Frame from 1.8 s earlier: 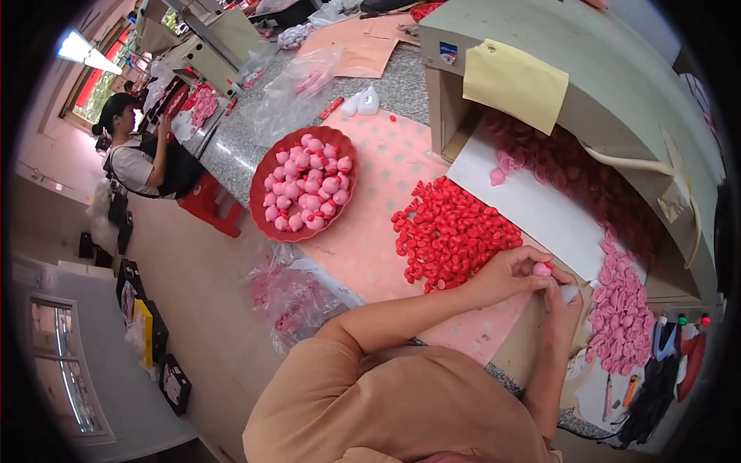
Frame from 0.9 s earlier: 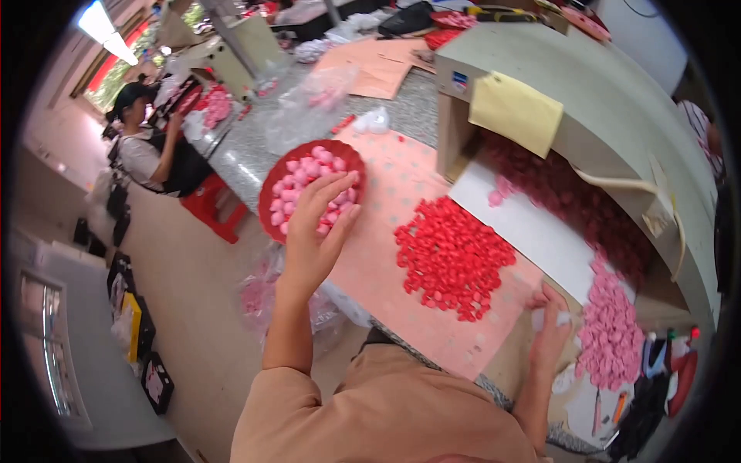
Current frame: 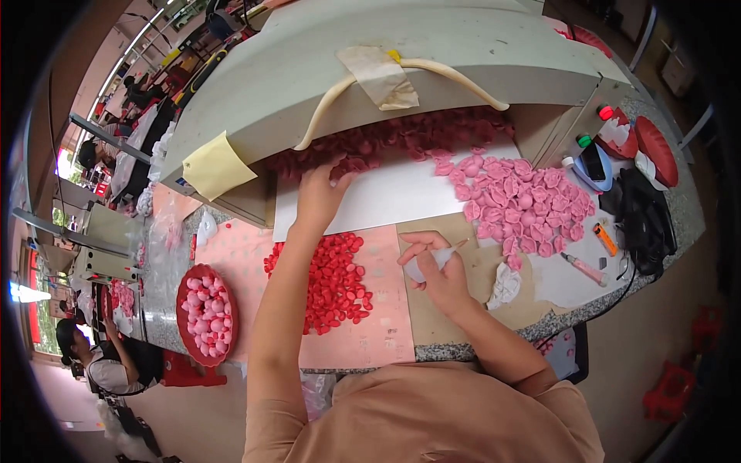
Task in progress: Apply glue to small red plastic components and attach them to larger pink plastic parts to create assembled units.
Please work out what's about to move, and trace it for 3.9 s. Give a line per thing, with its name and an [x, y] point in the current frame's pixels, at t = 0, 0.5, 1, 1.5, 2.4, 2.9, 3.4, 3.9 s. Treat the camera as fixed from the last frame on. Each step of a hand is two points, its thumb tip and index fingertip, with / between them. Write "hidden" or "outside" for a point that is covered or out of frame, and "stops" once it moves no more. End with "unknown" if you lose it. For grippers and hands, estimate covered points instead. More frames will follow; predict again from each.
translucent glue bottle: [426, 264] [415, 266] [379, 301] [431, 230] [417, 252] [419, 245] [418, 247] [413, 252]
pink plastic half shell: hidden [351, 161] [366, 200] [384, 244] [369, 262] [367, 256] [376, 254] [369, 254]
left hand: [351, 177]/[343, 160] [362, 167]/[354, 153] [316, 230]/[318, 209] [395, 237]/[398, 239] [375, 256]/[379, 240] [363, 248]/[373, 234] [375, 256]/[382, 242] [367, 257]/[366, 246]
right hand: [420, 249]/[406, 240] [392, 262]/[390, 256] [375, 308]/[367, 297] [407, 228]/[414, 223] [393, 261]/[389, 249] stops

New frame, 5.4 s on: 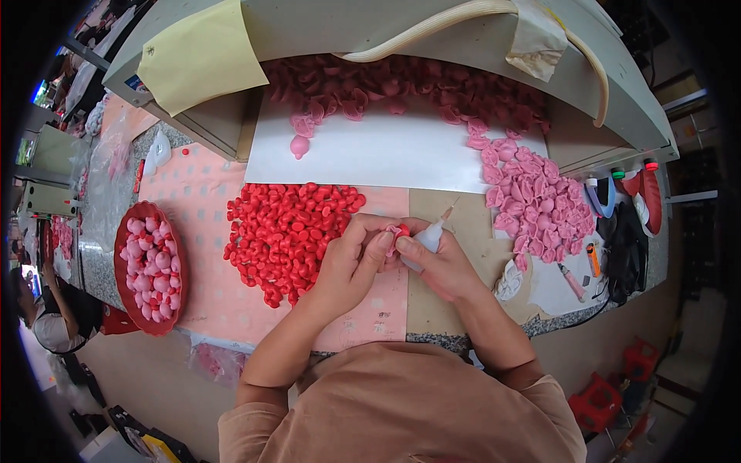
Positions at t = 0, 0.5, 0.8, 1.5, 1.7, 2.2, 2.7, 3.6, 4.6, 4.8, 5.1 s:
translucent glue bottle: [425, 242] [422, 243] [417, 239] [409, 239] [411, 241] [405, 230] [404, 230] [413, 250] [454, 213] [473, 216] [480, 209]
pink plastic half shell: [391, 235] [387, 238] [378, 235] [377, 232] [377, 234] [363, 220] [368, 223] [380, 227] [377, 216] [380, 217] [388, 212]
small red plastic piece: [401, 233] [400, 237] [390, 236] [387, 233] [388, 234] [377, 222] [380, 224] [385, 239] [362, 217] [365, 217] [373, 211]
left hand: [387, 239]/[391, 229] [383, 241]/[396, 222] [369, 236]/[385, 225] [369, 231]/[381, 218] [363, 232]/[377, 222] [344, 213]/[361, 201] [352, 216]/[367, 206] [377, 245]/[374, 208] [344, 213]/[375, 191] [348, 211]/[376, 200] [359, 200]/[385, 195]
right hand: [401, 240]/[388, 234] [395, 246]/[394, 238] [391, 245]/[386, 243] [385, 245]/[379, 244] [387, 242]/[380, 240] [385, 234]/[376, 232] [386, 238]/[376, 231] [404, 228]/[379, 239] [462, 212]/[452, 208] [482, 216]/[470, 208] [494, 202]/[474, 203]

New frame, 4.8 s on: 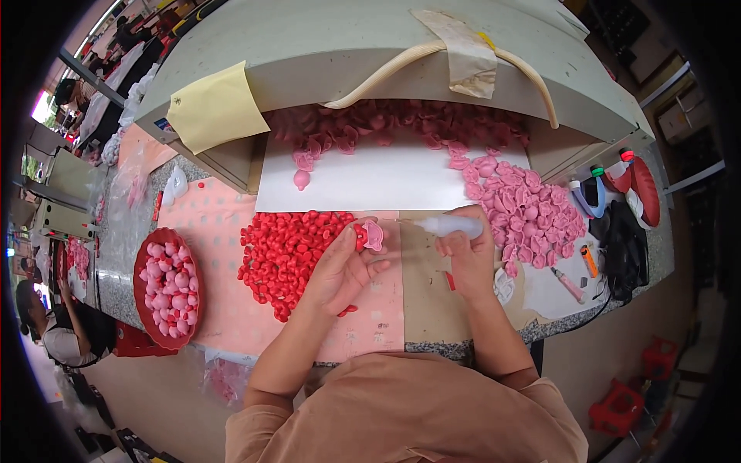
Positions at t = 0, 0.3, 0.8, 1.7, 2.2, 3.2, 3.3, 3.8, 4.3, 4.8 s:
translucent glue bottle: [454, 227] [461, 220] [450, 224] [455, 230] [437, 241] [431, 244] stops
left hand: [344, 230]/[369, 220] [354, 221]/[378, 216] [343, 233]/[368, 229] [353, 227]/[378, 220] [363, 231]/[385, 223] [364, 231]/[387, 225] stops
right hand: [460, 225]/[452, 220] [472, 212]/[456, 216] [460, 216]/[446, 225] [458, 223]/[457, 224] [425, 245]/[439, 233] [417, 246]/[431, 235] [416, 245]/[430, 234] [413, 249]/[430, 235] [411, 253]/[429, 235] [408, 254]/[429, 236]

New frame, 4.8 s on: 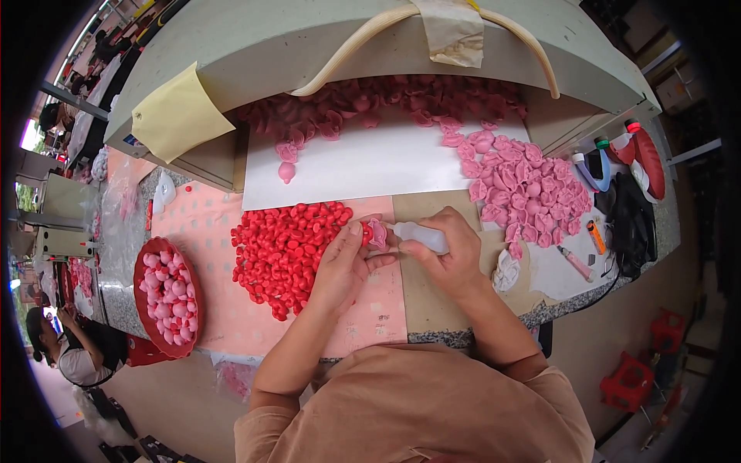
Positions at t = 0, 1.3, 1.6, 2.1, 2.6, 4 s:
pink plastic half shell: [377, 233] [375, 232] [374, 229] [374, 223] [370, 217] [365, 215]
left hand: [355, 224]/[382, 219] [352, 223]/[379, 217] [353, 224]/[373, 213] [352, 226]/[367, 207] [353, 229]/[359, 203] [349, 227]/[355, 200]

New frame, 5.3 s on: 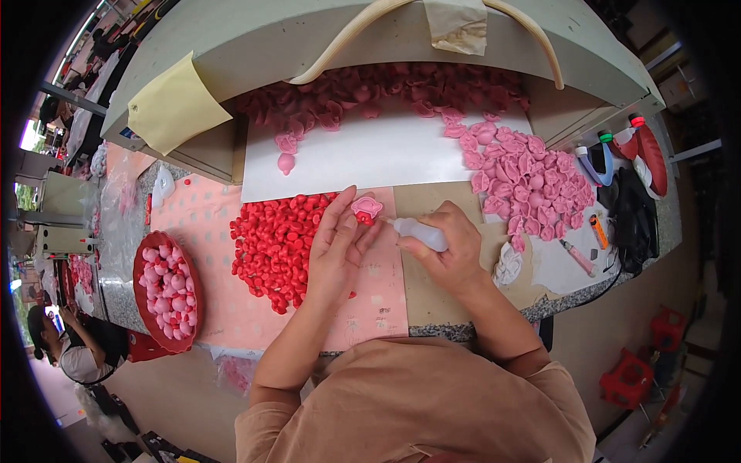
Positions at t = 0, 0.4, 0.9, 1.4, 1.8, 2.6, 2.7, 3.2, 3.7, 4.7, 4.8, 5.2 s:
translucent glue bottle: [421, 234] [430, 229] [429, 229] [449, 214] [432, 198] [493, 138] [507, 155] [484, 178] [449, 208] [444, 213] [442, 220] [429, 233]
pink plastic half shell: [367, 206] [371, 207] [371, 208] [371, 209] [269, 186] [288, 189] [302, 191] [314, 194] [318, 192] [364, 211] [381, 221] [382, 223]
small red plastic piece: [364, 218] [366, 218] [365, 219] [363, 219] [262, 197] [275, 197] [289, 200] [300, 203] [306, 200] [353, 217] [371, 225] [377, 227]
pink plastic half shell: hidden hidden hidden hidden hidden hidden hidden hidden [411, 217] [410, 207] [407, 213] [393, 226]
right hand: [396, 246]/[420, 226] [410, 237]/[430, 219] [414, 235]/[430, 220] [440, 217]/[449, 208] [416, 200]/[431, 187] [471, 134]/[480, 126] [490, 150]/[498, 142] [473, 179]/[479, 165] [426, 220]/[431, 203] [411, 224]/[409, 199] [409, 229]/[405, 203] [398, 243]/[390, 213]

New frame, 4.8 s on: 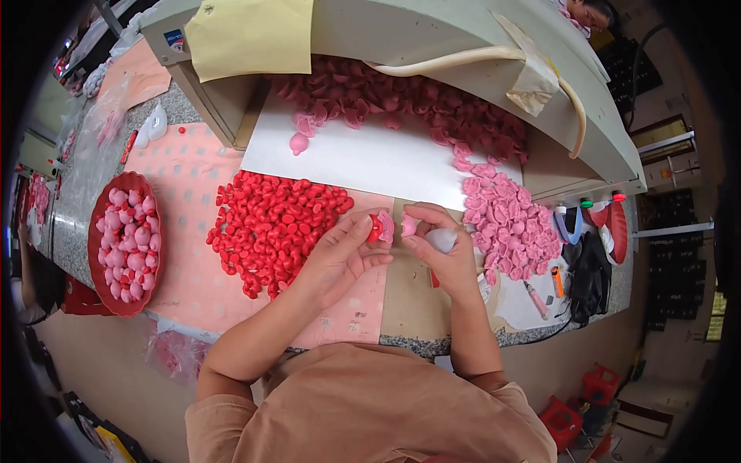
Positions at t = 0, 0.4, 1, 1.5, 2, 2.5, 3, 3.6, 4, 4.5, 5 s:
translucent glue bottle: [440, 240] [427, 249] [426, 252] [427, 249] [423, 251] [424, 246] [420, 256] [423, 254] [422, 250] [422, 250] [416, 248]
pink plastic half shell: [384, 227] [384, 229] [386, 233] [396, 240] [394, 238] [394, 240] [390, 241] [386, 241] [378, 240] [377, 239] [372, 238]
small red plastic piece: [374, 228] [378, 232] [381, 235] [387, 241] [385, 237] [391, 238] [378, 241] hidden hidden hidden hidden
pink plastic half shell: [409, 226] [394, 235] [392, 238] [399, 244] [396, 242] [399, 243] [392, 245] [387, 238] [380, 237] stops
left hand: [359, 216]/[380, 210] [368, 222]/[384, 213] [371, 227]/[385, 217] [377, 240]/[386, 228] [377, 239]/[384, 230] [388, 257]/[388, 231] [390, 262]/[393, 229] [365, 240]/[373, 229] [356, 237]/[365, 226] stops
right hand: [407, 241]/[409, 216] [394, 252]/[396, 221] [395, 252]/[394, 225] [400, 254]/[394, 225] [394, 250]/[389, 230] [406, 244]/[388, 228] [390, 257]/[397, 231] [386, 255]/[394, 228] [388, 252]/[391, 234] [389, 250]/[391, 233] [384, 248]/[380, 235]

